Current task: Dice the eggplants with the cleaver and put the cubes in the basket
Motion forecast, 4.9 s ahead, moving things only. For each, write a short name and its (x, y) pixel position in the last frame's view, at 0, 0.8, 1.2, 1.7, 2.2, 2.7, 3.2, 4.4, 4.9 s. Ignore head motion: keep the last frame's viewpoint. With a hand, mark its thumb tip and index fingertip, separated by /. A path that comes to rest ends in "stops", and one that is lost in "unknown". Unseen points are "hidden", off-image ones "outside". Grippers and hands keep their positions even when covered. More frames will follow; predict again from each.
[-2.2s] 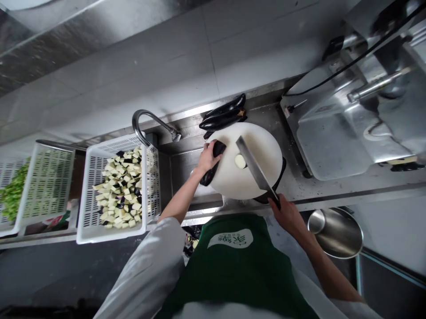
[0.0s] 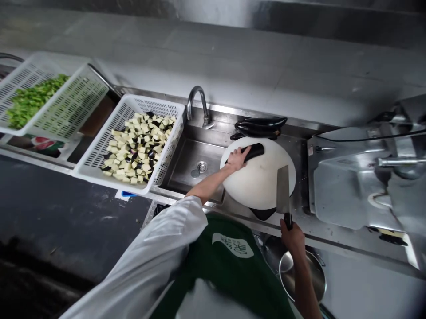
steel cleaver with black handle: (283, 191) (241, 176) (269, 184) (269, 184) (268, 184) (260, 168) (212, 148) hidden hidden
eggplant being diced: (246, 154) (202, 136) (208, 136) (194, 136) (206, 135) (194, 142) (184, 167) (211, 142) (211, 135)
left hand: (248, 164)/(248, 146) (204, 142)/(203, 128) (209, 139)/(209, 127) (198, 131)/(193, 127) (210, 134)/(205, 126) (199, 146)/(190, 133) (186, 166)/(172, 156) (211, 140)/(207, 130) (213, 137)/(209, 125)
right hand: (280, 219)/(283, 226) (247, 201)/(252, 211) (265, 209)/(265, 223) (264, 208)/(267, 221) (265, 208)/(267, 221) (260, 190)/(261, 201) (218, 168)/(220, 176) unknown

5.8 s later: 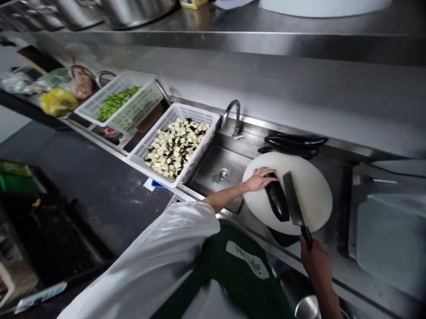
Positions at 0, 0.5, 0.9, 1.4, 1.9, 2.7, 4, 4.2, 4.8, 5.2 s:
steel cleaver with black handle: (293, 199) (282, 198) (294, 200) (298, 223) (310, 211) (281, 200) (275, 201) (276, 198) (272, 196) (271, 189)
eggplant being diced: (276, 197) (270, 196) (263, 194) (265, 192) (266, 193) (266, 195) (268, 194) stops
left hand: (269, 183)/(275, 181) (261, 189)/(275, 189) (261, 193)/(261, 188) (265, 192)/(265, 187) (267, 193)/(267, 190) (269, 192)/(270, 190) (266, 195)/(268, 189) (264, 195)/(264, 191) (265, 196)/(265, 195) (266, 196)/(266, 195)
right hand: (299, 235)/(301, 240) (292, 232)/(295, 237) (303, 238)/(305, 243) (302, 268)/(300, 267) (309, 263)/(312, 263) (292, 245)/(293, 250) (277, 231)/(280, 237) (282, 232)/(285, 238) (282, 239)/(284, 246) (279, 225)/(282, 233)

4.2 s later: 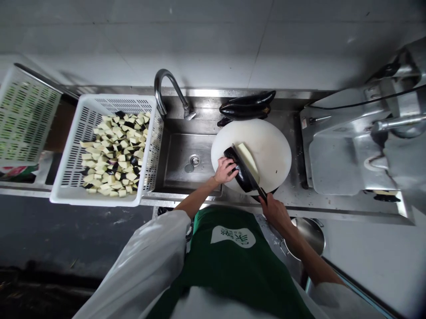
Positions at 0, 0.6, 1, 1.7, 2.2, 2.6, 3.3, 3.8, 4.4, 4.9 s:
steel cleaver with black handle: (248, 169) (243, 169) (240, 164) (244, 169) (241, 165) (291, 170) (272, 171) (257, 166) (261, 165) (254, 163)
left hand: (237, 170)/(235, 166) (238, 170)/(238, 169) (238, 170)/(238, 169) (238, 170)/(238, 168) (232, 171)/(236, 167) (246, 170)/(257, 159) (249, 163)/(240, 155) (246, 163)/(237, 155) (246, 163)/(247, 163) (246, 164)/(248, 163)
right hand: (259, 198)/(263, 202) (260, 206)/(263, 212) (255, 195)/(259, 201) (249, 198)/(254, 200) (255, 200)/(258, 203) (288, 207)/(289, 212) (270, 203)/(271, 208) (258, 195)/(260, 197) (263, 196)/(264, 197) (256, 192)/(259, 194)

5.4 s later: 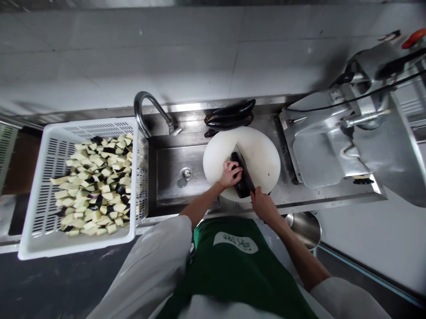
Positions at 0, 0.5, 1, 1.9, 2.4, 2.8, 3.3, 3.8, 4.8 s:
steel cleaver with black handle: (244, 168) (245, 174) (301, 196) (269, 185) (266, 173) (263, 173) (262, 179) (257, 164) (248, 162)
left hand: (240, 172)/(242, 171) (239, 172)/(240, 171) (240, 177)/(259, 168) (228, 186)/(243, 176) (243, 188)/(246, 163) (246, 185)/(245, 162) (246, 183)/(242, 163) (242, 182)/(237, 163) (236, 179)/(234, 167)
right hand: (253, 194)/(255, 195) (247, 199)/(249, 200) (295, 227)/(293, 228) (272, 213)/(274, 215) (266, 201)/(268, 202) (267, 199)/(268, 200) (267, 208)/(269, 212) (261, 191)/(263, 194) (253, 193)/(256, 196)

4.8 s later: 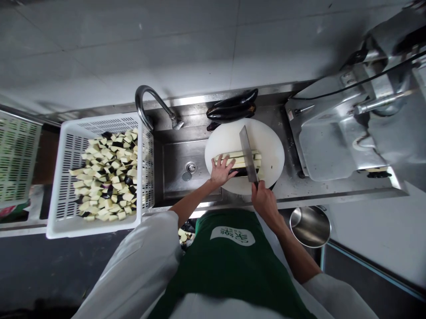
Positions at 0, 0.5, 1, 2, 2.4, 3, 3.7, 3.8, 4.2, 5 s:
steel cleaver with black handle: (248, 154) (242, 155) (238, 156) (230, 155) (232, 153) (223, 154) (287, 157) (292, 171) (279, 191) (254, 185)
left hand: (236, 172)/(235, 161) (234, 170)/(232, 160) (231, 167)/(231, 160) (228, 166)/(226, 157) (219, 164)/(216, 153) (223, 165)/(222, 156) (248, 189)/(251, 174) (251, 182)/(253, 165) (252, 179)/(250, 160) (250, 178)/(240, 161)
right hand: (253, 186)/(256, 188) (246, 179)/(249, 181) (242, 184)/(244, 186) (234, 182)/(237, 184) (237, 178)/(241, 180) (228, 180)/(231, 181) (284, 185)/(287, 193) (289, 198)/(294, 207) (284, 216)/(286, 224) (253, 197)/(255, 203)

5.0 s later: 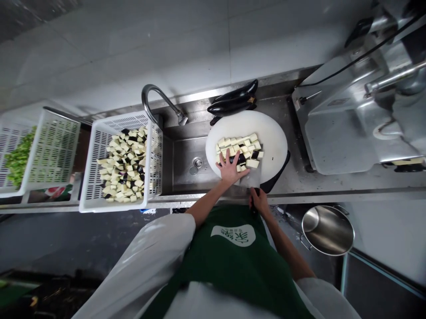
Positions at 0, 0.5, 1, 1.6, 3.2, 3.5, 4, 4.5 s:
steel cleaver with black handle: (252, 175) (238, 172) (240, 172) (136, 175) (276, 175) (271, 161) (253, 162) hidden
eggplant being diced: (239, 152) (238, 153) (238, 153) (123, 162) (245, 151) (249, 151) (250, 149) (240, 149)
left hand: (248, 169)/(238, 152) (247, 170)/(238, 153) (249, 171)/(240, 152) (134, 160)/(115, 157) (234, 168)/(236, 147) (245, 171)/(247, 149) (261, 168)/(257, 151) (248, 165)/(243, 146)
right hand: (250, 187)/(253, 194) (233, 185)/(236, 191) (234, 187)/(236, 194) (142, 183)/(152, 185) (273, 193)/(274, 202) (268, 180)/(270, 188) (250, 178)/(251, 184) unknown

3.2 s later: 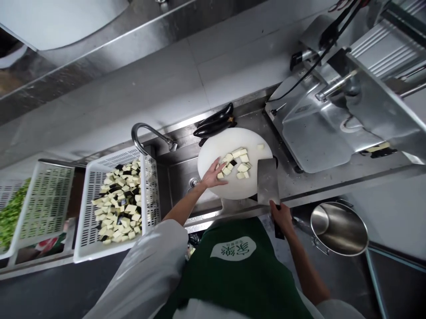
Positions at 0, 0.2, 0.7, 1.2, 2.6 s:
steel cleaver with black handle: (268, 182) (260, 170) (244, 173) hidden (275, 183)
eggplant being diced: (235, 164) (239, 163) (239, 162) (229, 164) (228, 154)
left hand: (227, 183)/(226, 162) (238, 183)/(236, 162) (252, 178)/(245, 162) (239, 178)/(230, 161) (211, 178)/(208, 160)
right hand: (269, 200)/(273, 210) (261, 188)/(265, 196) (245, 190)/(247, 195) unknown

